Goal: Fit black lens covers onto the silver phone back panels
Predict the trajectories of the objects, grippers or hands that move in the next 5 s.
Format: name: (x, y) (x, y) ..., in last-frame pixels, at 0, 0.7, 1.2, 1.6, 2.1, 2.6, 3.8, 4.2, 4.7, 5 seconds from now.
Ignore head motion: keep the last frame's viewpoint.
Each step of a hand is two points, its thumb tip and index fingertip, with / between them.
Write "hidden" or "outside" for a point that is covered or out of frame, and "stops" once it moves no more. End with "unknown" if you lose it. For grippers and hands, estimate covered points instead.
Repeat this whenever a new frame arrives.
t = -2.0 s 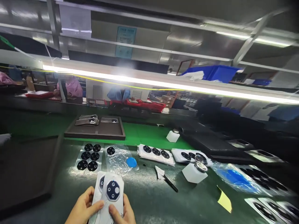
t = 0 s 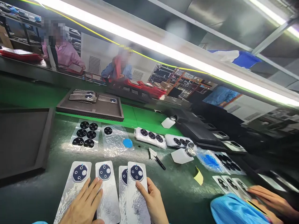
silver phone back panel: (73, 190) (75, 186) (78, 182) stops
silver phone back panel: (107, 192) (99, 189) (100, 183) stops
silver phone back panel: (123, 194) (125, 192) (123, 189) (122, 187) stops
silver phone back panel: (138, 194) (147, 189) (143, 191) (142, 188) stops
left hand: (101, 217)/(107, 189) (91, 213)/(100, 189) unknown
right hand: (136, 180)/(135, 179) (146, 178)/(143, 183) (141, 182)/(142, 171) (144, 183)/(144, 178) (139, 169)/(135, 163) (139, 168)/(135, 167) (140, 171)/(136, 169) (139, 171)/(138, 170) (139, 172)/(140, 171) (140, 173)/(141, 173)

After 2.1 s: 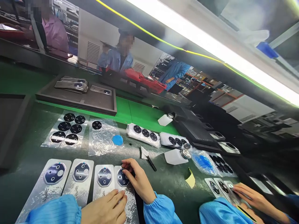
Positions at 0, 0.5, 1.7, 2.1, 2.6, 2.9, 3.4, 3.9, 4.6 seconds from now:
round blue protective film: hidden hidden hidden hidden hidden hidden (121, 180) (106, 200) hidden
left hand: outside/(123, 208) (124, 223)/(124, 208) outside/(124, 206) outside/(124, 206) outside/(124, 207) outside/(124, 205) outside/(128, 206) (121, 214)/(125, 192) outside/(114, 215)
right hand: (126, 170)/(122, 164) (125, 168)/(121, 167) (126, 172)/(121, 170) (125, 172)/(123, 171) (125, 173)/(126, 172) (126, 174)/(127, 175) (118, 168)/(123, 175) (110, 196)/(119, 199) (106, 169)/(103, 165)

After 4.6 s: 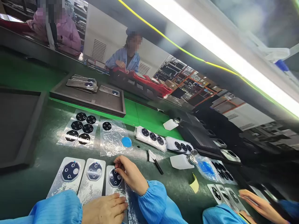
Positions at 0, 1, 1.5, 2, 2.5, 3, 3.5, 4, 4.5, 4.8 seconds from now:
round blue protective film: hidden hidden hidden hidden hidden hidden hidden hidden (115, 187) (110, 195)
left hand: outside/(126, 213) (122, 220)/(126, 213) (125, 220)/(126, 218) (125, 219)/(125, 218) (125, 223)/(127, 215) outside/(127, 213) outside/(126, 215) outside/(126, 217) outside/(123, 222) (123, 221)/(130, 218)
right hand: (118, 169)/(115, 165) (126, 169)/(120, 166) (121, 181)/(113, 175) (121, 180)/(112, 177) (122, 181)/(115, 178) (122, 179)/(115, 177) (123, 170)/(120, 169) (120, 167)/(117, 172) (122, 191)/(119, 197) unknown

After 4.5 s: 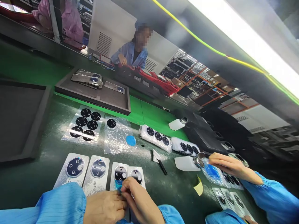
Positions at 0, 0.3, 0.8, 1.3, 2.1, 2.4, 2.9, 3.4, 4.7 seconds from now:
round blue protective film: (119, 185) (114, 193) (104, 215) hidden hidden hidden hidden hidden hidden
round blue protective film: hidden hidden hidden hidden hidden hidden (97, 169) (97, 169) (92, 161)
left hand: outside/(125, 219) (126, 220)/(134, 217) outside/(122, 219) (98, 210)/(107, 207) (99, 209)/(106, 202) (98, 215)/(108, 202) (97, 209)/(100, 211) (95, 207)/(107, 200) (92, 208)/(107, 202)

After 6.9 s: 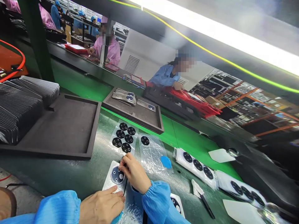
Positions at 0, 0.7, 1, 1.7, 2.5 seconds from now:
round blue protective film: hidden (117, 175) (117, 175) (117, 175) (109, 166)
right hand: (122, 166)/(121, 168) (119, 182)/(117, 186) (135, 163)/(133, 170) (121, 172)/(120, 167) (114, 158)/(116, 162)

